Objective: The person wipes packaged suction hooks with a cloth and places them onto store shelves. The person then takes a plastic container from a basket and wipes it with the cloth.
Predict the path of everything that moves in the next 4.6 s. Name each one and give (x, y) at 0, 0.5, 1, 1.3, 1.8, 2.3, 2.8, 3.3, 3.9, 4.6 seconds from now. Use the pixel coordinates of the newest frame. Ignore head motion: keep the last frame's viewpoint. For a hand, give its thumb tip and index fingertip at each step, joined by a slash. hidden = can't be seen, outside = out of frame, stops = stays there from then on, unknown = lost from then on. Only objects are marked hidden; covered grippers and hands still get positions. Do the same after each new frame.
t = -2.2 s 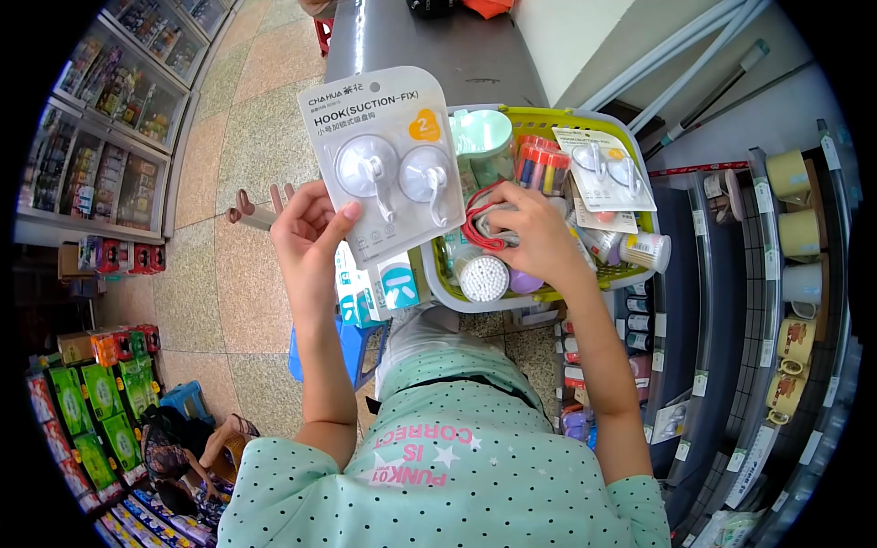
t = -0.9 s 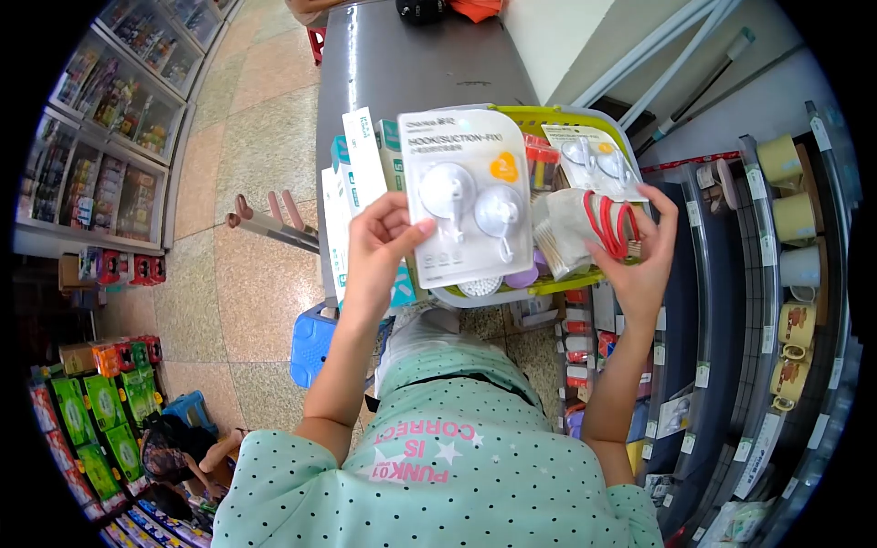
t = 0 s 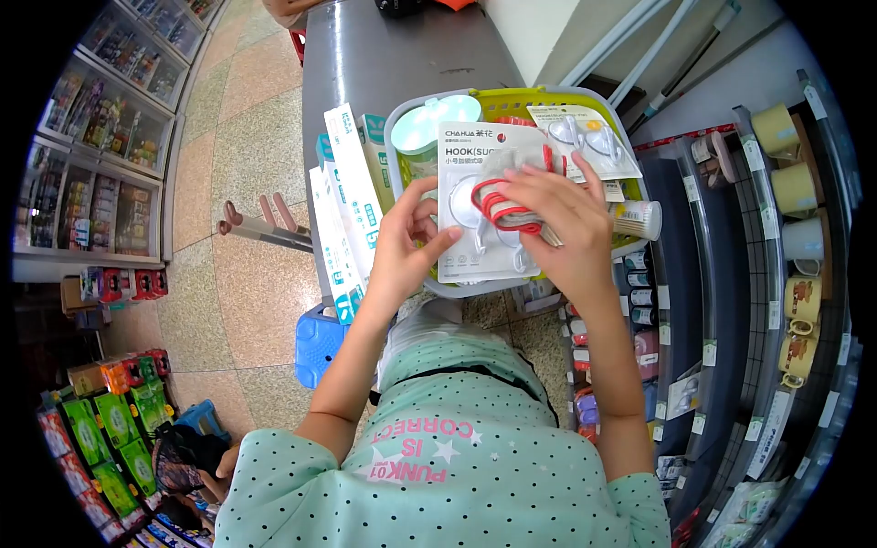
gray cloth with red trim: (518, 196) (581, 211) (507, 183) (573, 173) (543, 157) (542, 242) (478, 264) (516, 295) (513, 284) (525, 252)
left hand: (460, 234)/(443, 186) (462, 233)/(448, 187) (468, 240)/(451, 188) (468, 237)/(453, 190) (470, 237)/(457, 193) (466, 228)/(456, 185) (455, 218)/(452, 190) (454, 215)/(446, 190) (458, 229)/(440, 183) (460, 228)/(442, 183)
right hand: (524, 226)/(505, 191) (584, 221)/(576, 193) (509, 204)/(490, 177) (575, 190)/(569, 153) (548, 183)/(541, 148) (542, 276)/(544, 223) (470, 308)/(467, 256) (516, 330)/(508, 288) (504, 318)/(498, 275) (518, 288)/(511, 246)

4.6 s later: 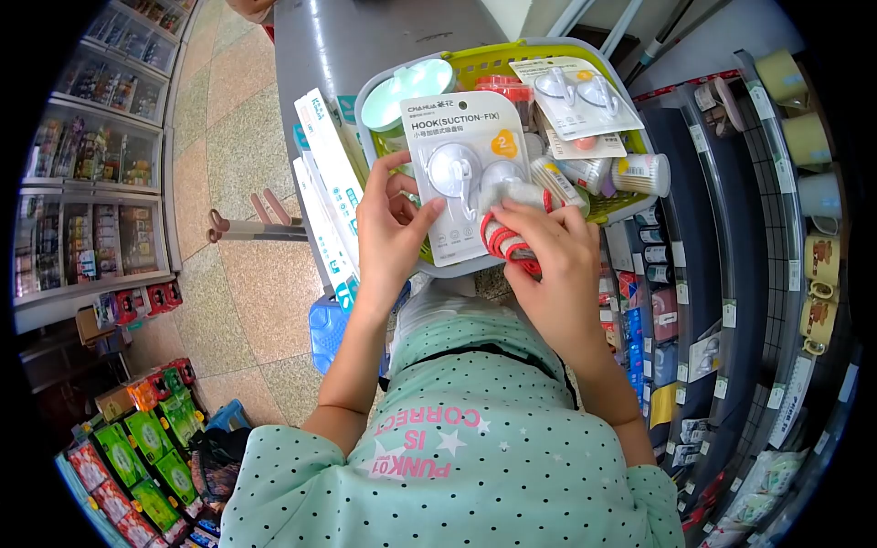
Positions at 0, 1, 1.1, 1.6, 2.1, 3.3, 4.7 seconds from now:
white suction hook package: (467, 175) (468, 176) (469, 176) (475, 172) (563, 143) (512, 201) (521, 207)
gray cloth with red trim: (515, 223) (553, 234) (556, 235) (621, 228) (665, 236) (650, 232) (493, 252)
left hand: (443, 204)/(417, 158) (438, 205)/(414, 160) (438, 205)/(414, 160) (449, 199)/(427, 142) (515, 205)/(562, 179) (432, 216)/(436, 201) (456, 211)/(450, 180)
right hand: (512, 264)/(498, 219) (546, 264)/(541, 228) (549, 265)/(540, 232) (628, 257)/(628, 206) (666, 258)/(683, 218) (655, 256)/(677, 211) (493, 289)/(472, 276)

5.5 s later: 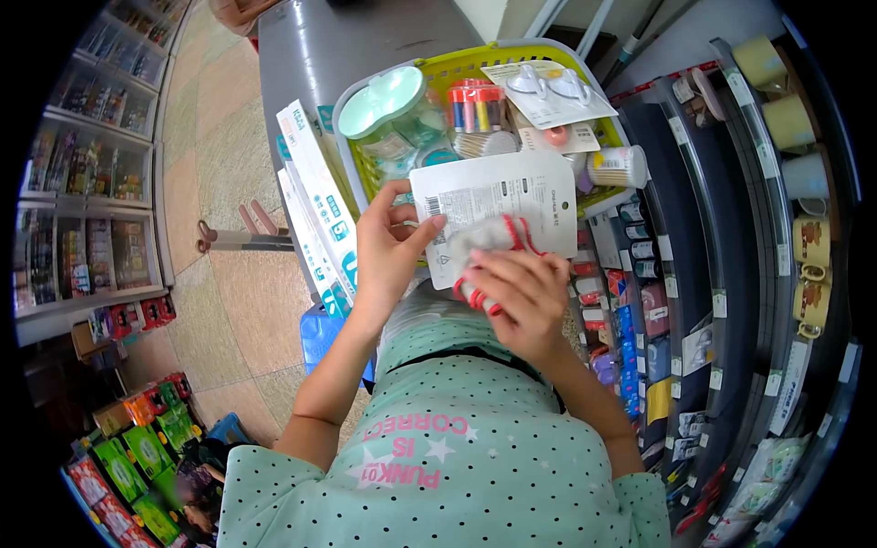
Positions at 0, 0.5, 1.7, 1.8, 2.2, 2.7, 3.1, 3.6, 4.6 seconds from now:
gray cloth with red trim: (493, 258) (567, 247) (581, 191) (526, 184) (558, 173) (503, 211) (593, 220) (588, 231) (496, 111)
left hand: (441, 219)/(424, 191) (448, 219)/(426, 195) (446, 221)/(405, 172) (446, 222)/(405, 172) (445, 219)/(406, 174) (446, 218)/(405, 175) (444, 217)/(405, 176) (446, 218)/(405, 178) (443, 220)/(403, 185)
right hand: (494, 293)/(474, 272) (570, 277)/(561, 257) (582, 220)/(574, 185) (529, 221)/(513, 189) (560, 206)/(545, 171) (510, 243)/(488, 214) (584, 250)/(579, 220) (585, 260)/(576, 232) (517, 121)/(516, 81)

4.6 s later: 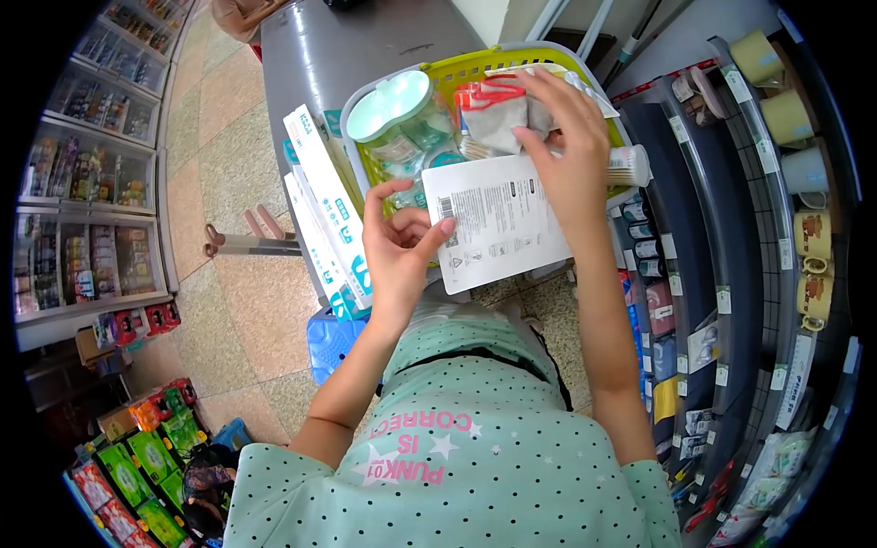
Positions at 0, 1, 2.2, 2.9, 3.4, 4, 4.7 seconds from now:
white suction hook package: (502, 221) (644, 258) (701, 366) (695, 375) (697, 362) (698, 355) (700, 350)
gray cloth with red trim: (502, 114) (494, 149) stops
left hand: (453, 220)/(412, 187) (589, 329)/(630, 337) (666, 370)/(680, 347) (666, 369)/(676, 356) (691, 347)/(693, 340) (690, 339)/(694, 330) (695, 334)/(693, 329)
right hand: (524, 123)/(522, 84) (696, 327)/(674, 276) (678, 405)/(685, 389) (672, 399)/(680, 395) (689, 376)/(694, 377) (691, 370)/(697, 372) (694, 365)/(698, 365)

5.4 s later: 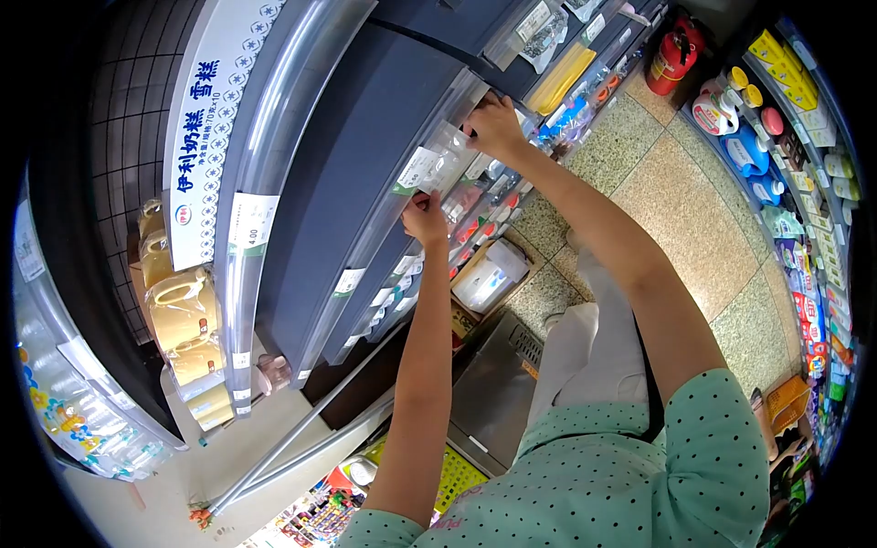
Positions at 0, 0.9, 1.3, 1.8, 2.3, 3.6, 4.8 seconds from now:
left hand: (434, 195)/(419, 192) (428, 181)/(415, 181) (433, 189)/(422, 184) (449, 211)/(422, 205) (441, 318)/(456, 297) (383, 521)/(384, 514) (424, 535)/(401, 543)
right hand: (476, 143)/(472, 136) (463, 137)/(464, 131) (468, 143)/(470, 137) (464, 151)/(467, 142) (390, 313)/(390, 304) (368, 539)/(367, 527) (403, 525)/(397, 522)

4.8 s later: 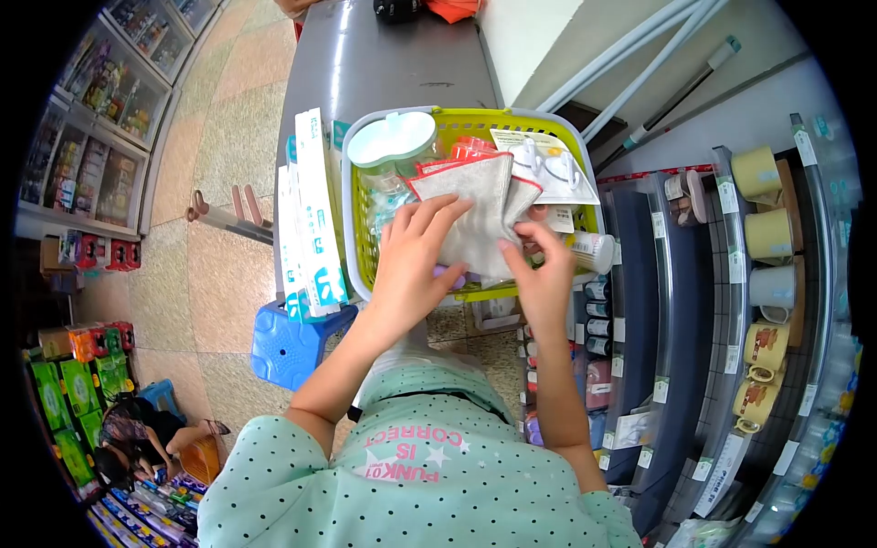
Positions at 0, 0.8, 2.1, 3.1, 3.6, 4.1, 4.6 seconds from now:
gray cloth with red trim: (473, 212) (556, 267) (579, 291) (616, 317) (617, 330) (619, 336) (511, 355)
white suction hook package: (547, 166) (547, 166) (547, 166) (547, 166) (547, 166) (546, 194) (475, 253)
left hand: (457, 268)/(468, 203) (546, 285)/(538, 247) (548, 311)/(568, 268) (527, 201)/(517, 207) (534, 180)/(535, 184) (516, 244)/(511, 241) (449, 312)/(452, 301)
right hand: (503, 245)/(511, 234) (577, 269)/(629, 193) (585, 309)/(624, 233) (636, 340)/(638, 319) (635, 355)/(639, 329) (629, 353)/(642, 328) (510, 376)/(504, 352)

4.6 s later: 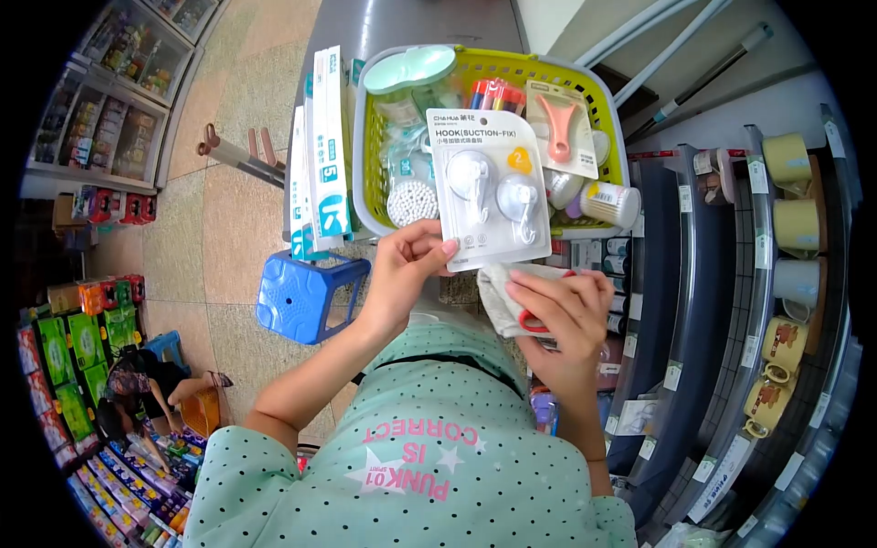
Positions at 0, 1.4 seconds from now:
gray cloth with red trim: (521, 299) (552, 278)
white suction hook package: (489, 188) (468, 197)
left hand: (456, 244)/(460, 233) (443, 261)/(446, 251)
right hand: (517, 321)/(512, 287) (548, 285)/(556, 259)

